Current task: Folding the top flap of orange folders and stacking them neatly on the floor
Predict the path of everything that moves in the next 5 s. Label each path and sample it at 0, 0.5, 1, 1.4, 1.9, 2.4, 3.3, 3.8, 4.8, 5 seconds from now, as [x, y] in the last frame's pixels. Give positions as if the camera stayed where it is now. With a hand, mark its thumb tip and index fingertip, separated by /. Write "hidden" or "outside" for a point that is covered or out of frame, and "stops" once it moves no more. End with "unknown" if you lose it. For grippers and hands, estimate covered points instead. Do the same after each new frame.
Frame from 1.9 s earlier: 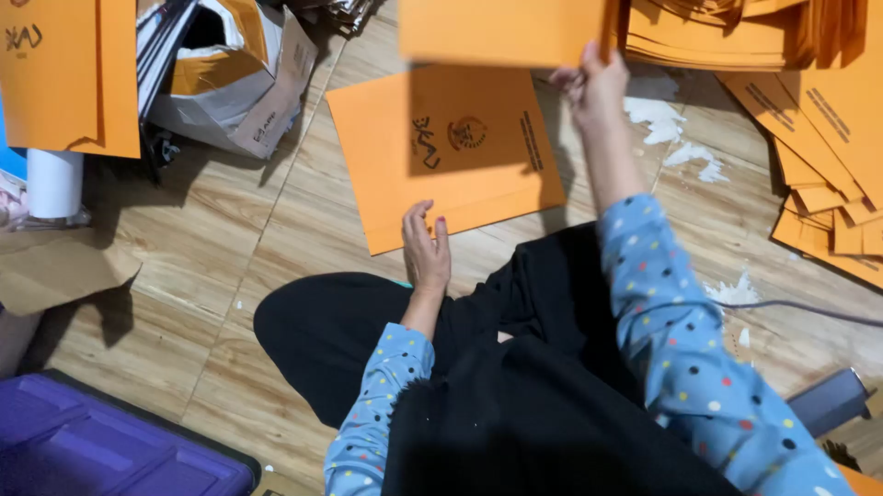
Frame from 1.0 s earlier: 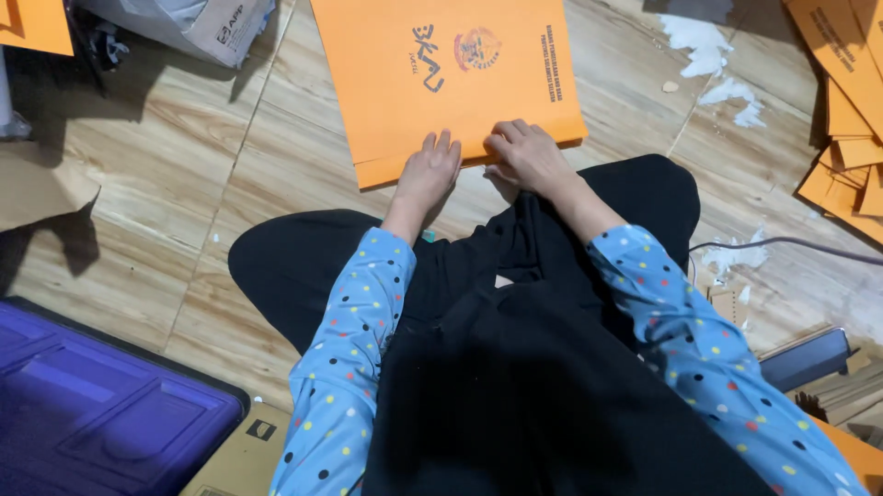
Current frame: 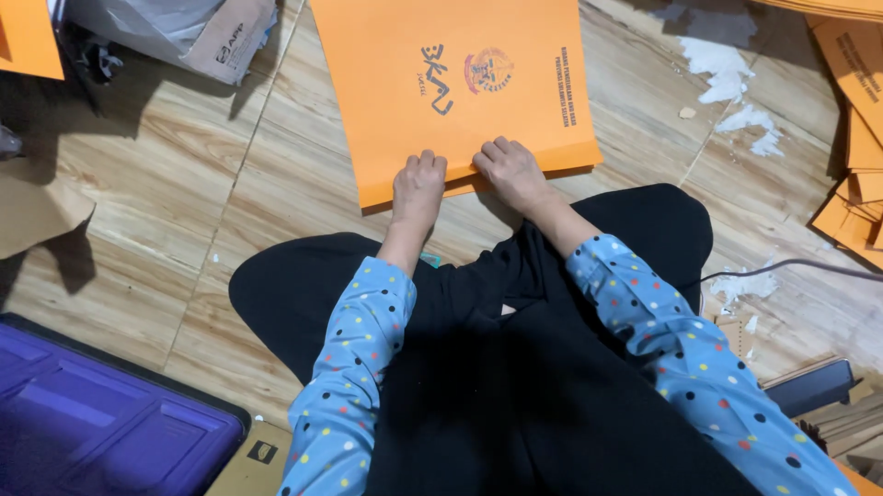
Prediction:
orange printed folder: [458, 85] [456, 80] [456, 76] [457, 78] [468, 79] [462, 79] [458, 81] [466, 85] [454, 58] outside
small green creasing tool: [430, 259] [430, 259] [430, 259] [430, 259] [430, 259] [392, 251] [592, 109] [387, 230] [421, 286] [421, 286]
left hand: [432, 171]/[436, 173] [439, 170]/[430, 159] [387, 179]/[372, 156] [374, 181]/[351, 174] [391, 173]/[381, 177] [391, 174]/[379, 178] [391, 176]/[376, 156] [407, 169]/[383, 164] [473, 207]/[454, 164] [464, 201]/[444, 163]
right hand: [479, 162]/[486, 166] [484, 150]/[484, 148] [556, 140]/[560, 121] [578, 143]/[600, 115] [437, 272]/[427, 241] [420, 233]/[416, 228] [589, 120]/[607, 113] [401, 224]/[396, 214] [552, 170]/[556, 125] [625, 52]/[632, 22]

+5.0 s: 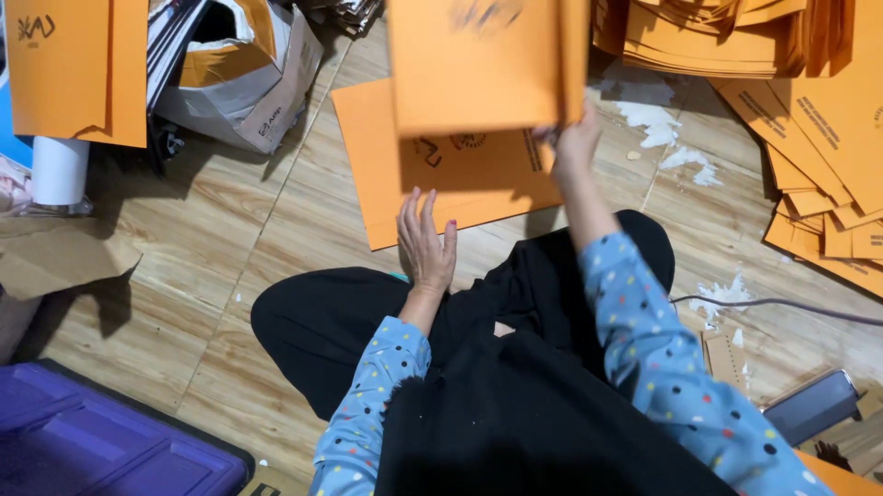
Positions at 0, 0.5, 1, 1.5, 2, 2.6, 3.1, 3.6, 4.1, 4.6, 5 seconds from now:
orange printed folder: [444, 168] [444, 168] [445, 147] [444, 142] [441, 135] [444, 140] stops
small green creasing tool: [400, 277] [400, 277] [400, 277] [400, 277] [400, 277] [400, 277] [400, 277] [395, 258] [369, 194] [536, 149] [383, 212]
left hand: [452, 221]/[434, 192] [462, 236]/[450, 199] [452, 217]/[451, 203] [435, 211]/[435, 211] [415, 217]/[402, 198] [381, 224]/[362, 206] [382, 220]/[373, 218] [380, 220]/[372, 220] [381, 222]/[372, 221] [383, 220]/[375, 205] [377, 211]/[377, 213]
right hand: [569, 109]/[570, 88] [620, 40]/[631, 39] [484, 228]/[479, 199] [473, 201]/[475, 202] [495, 196]/[494, 173] [554, 180]/[581, 162] [447, 284]/[435, 269] [428, 277]/[421, 263] [389, 223]/[395, 216] [548, 171]/[558, 162] [408, 231]/[405, 222]

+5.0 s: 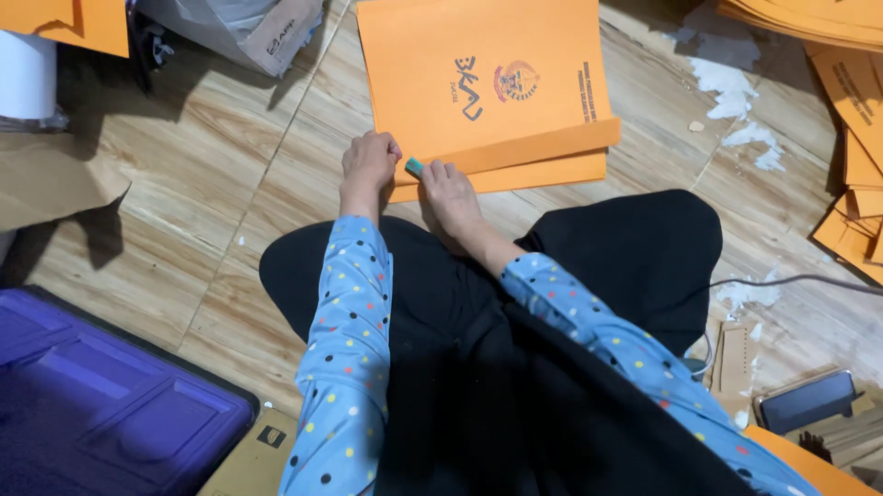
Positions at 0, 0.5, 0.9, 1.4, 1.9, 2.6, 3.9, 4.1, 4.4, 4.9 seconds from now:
orange printed folder: [488, 85] [485, 79] [485, 82] [486, 85] [486, 89] [484, 82] [797, 0] hidden hidden hidden
small green creasing tool: [415, 168] [523, 159] [555, 142] [418, 170] [576, 134] [387, 216] [430, 227] stops
left hand: [396, 155]/[396, 158] [416, 171]/[403, 160] [409, 160]/[399, 160] [408, 161]/[398, 161] [408, 161]/[398, 159] [421, 164]/[401, 159] [497, 200]/[499, 139] [480, 191]/[478, 149] [483, 182]/[480, 160] [461, 163]/[462, 170]
right hand: [430, 184]/[429, 174] [516, 168]/[529, 157] [547, 155]/[563, 146] [423, 194]/[414, 172] [570, 152]/[582, 136] [404, 227]/[398, 223] outside unknown

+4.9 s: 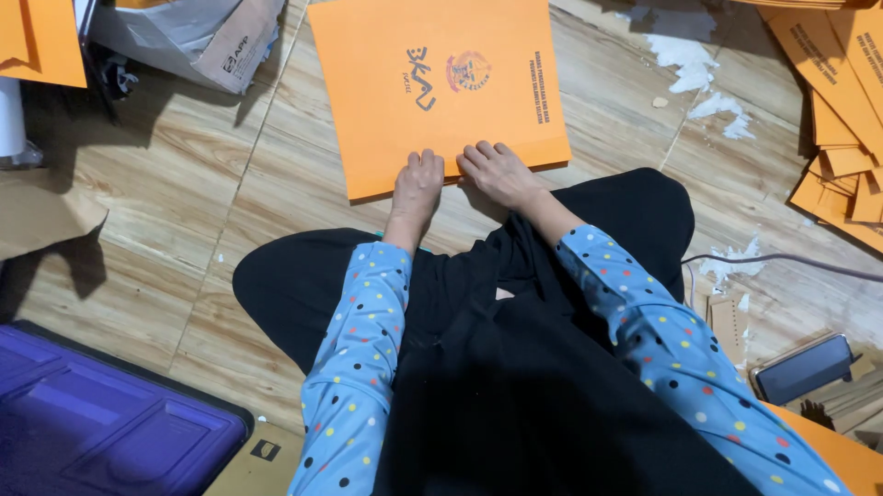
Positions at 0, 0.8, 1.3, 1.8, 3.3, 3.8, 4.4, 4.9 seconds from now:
orange printed folder: [441, 85] [443, 81] [441, 83] [441, 81] [443, 82] [440, 86] [440, 71] [425, 73]
small green creasing tool: [377, 234] [377, 234] [377, 234] [377, 234] [391, 167] [559, 86] hidden hidden
left hand: [430, 163]/[432, 170] [432, 161]/[422, 139] [364, 172]/[343, 154] [381, 185]/[366, 182] [376, 182]/[366, 185] [380, 185]/[352, 162] [419, 180]/[408, 157] [484, 138]/[480, 146]
right hand: [460, 174]/[466, 162] [468, 149]/[469, 136] [549, 140]/[568, 117] [469, 185]/[481, 171] [412, 191]/[417, 178] [563, 108]/[578, 101] [415, 236]/[421, 229] [507, 185]/[505, 154]

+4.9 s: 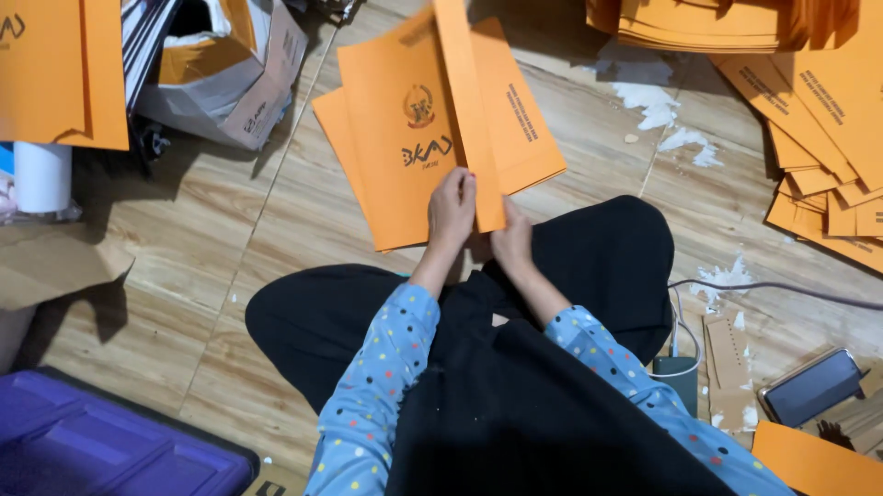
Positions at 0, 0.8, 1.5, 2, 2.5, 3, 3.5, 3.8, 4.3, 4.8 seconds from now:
orange printed folder: [513, 127] [513, 127] [433, 137] [427, 136] stops
small green creasing tool: hidden [415, 274] [415, 274] [415, 274] [415, 274] [415, 274] [409, 247] [405, 232] [400, 206] [518, 144]
left hand: [471, 178]/[468, 185] [453, 224]/[441, 198] [432, 205]/[436, 213] [434, 209]/[420, 193] [383, 229]/[364, 213] [385, 225]/[368, 211] [378, 224]/[369, 213] stops
right hand: [497, 219]/[492, 192] [570, 23]/[577, 33] [461, 201]/[466, 195] [461, 185]/[464, 172] [543, 157]/[559, 140] [429, 288]/[434, 269] [401, 286]/[380, 275] [423, 269]/[409, 263] [419, 219]/[419, 210] [527, 162]/[533, 157]

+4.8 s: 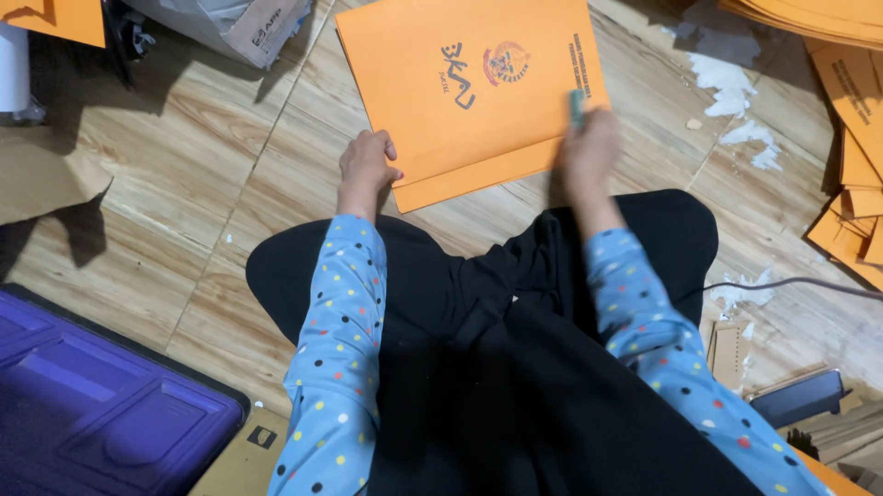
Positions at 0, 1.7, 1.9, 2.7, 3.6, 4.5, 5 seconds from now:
orange printed folder: [475, 80] outside hidden hidden hidden hidden hidden
small green creasing tool: [577, 109] [400, 227] [400, 227] [400, 227] [400, 227] [437, 230] [445, 153]
left hand: [398, 175]/[391, 158] [502, 194]/[487, 138] [486, 187]/[482, 151] [459, 158]/[461, 162] [402, 181]/[387, 156] [398, 174]/[387, 157] [394, 172]/[386, 156]
right hand: [577, 130]/[586, 126] outside unknown

